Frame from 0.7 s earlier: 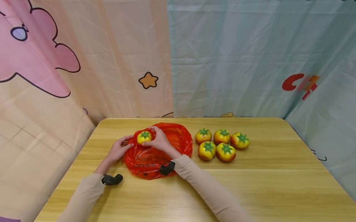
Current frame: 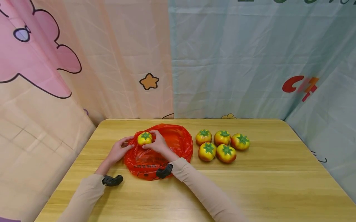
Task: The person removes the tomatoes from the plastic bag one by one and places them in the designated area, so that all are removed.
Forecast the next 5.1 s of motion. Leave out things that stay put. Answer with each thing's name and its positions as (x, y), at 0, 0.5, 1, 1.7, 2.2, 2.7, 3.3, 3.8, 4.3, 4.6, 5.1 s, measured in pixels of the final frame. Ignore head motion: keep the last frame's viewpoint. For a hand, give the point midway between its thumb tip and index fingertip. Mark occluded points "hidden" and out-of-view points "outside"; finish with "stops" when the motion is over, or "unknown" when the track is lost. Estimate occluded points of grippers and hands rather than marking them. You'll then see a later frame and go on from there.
yellow-red tomato with green top: (145, 139) (145, 140) (146, 140) (147, 138) (151, 136) (159, 135) (174, 134) (184, 135) (197, 138) (204, 139) (219, 140)
right hand: (144, 139) (144, 139) (144, 139) (146, 138) (150, 137) (158, 136) (174, 135) (184, 136) (197, 139) (204, 140) (220, 140)

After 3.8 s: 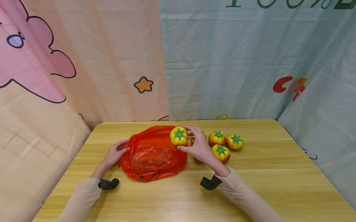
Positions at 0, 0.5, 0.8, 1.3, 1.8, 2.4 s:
yellow-red tomato with green top: (179, 136) (191, 139) (198, 139) (213, 140) (226, 144) (235, 149)
right hand: (179, 137) (191, 140) (198, 140) (214, 140) (227, 144) (238, 149)

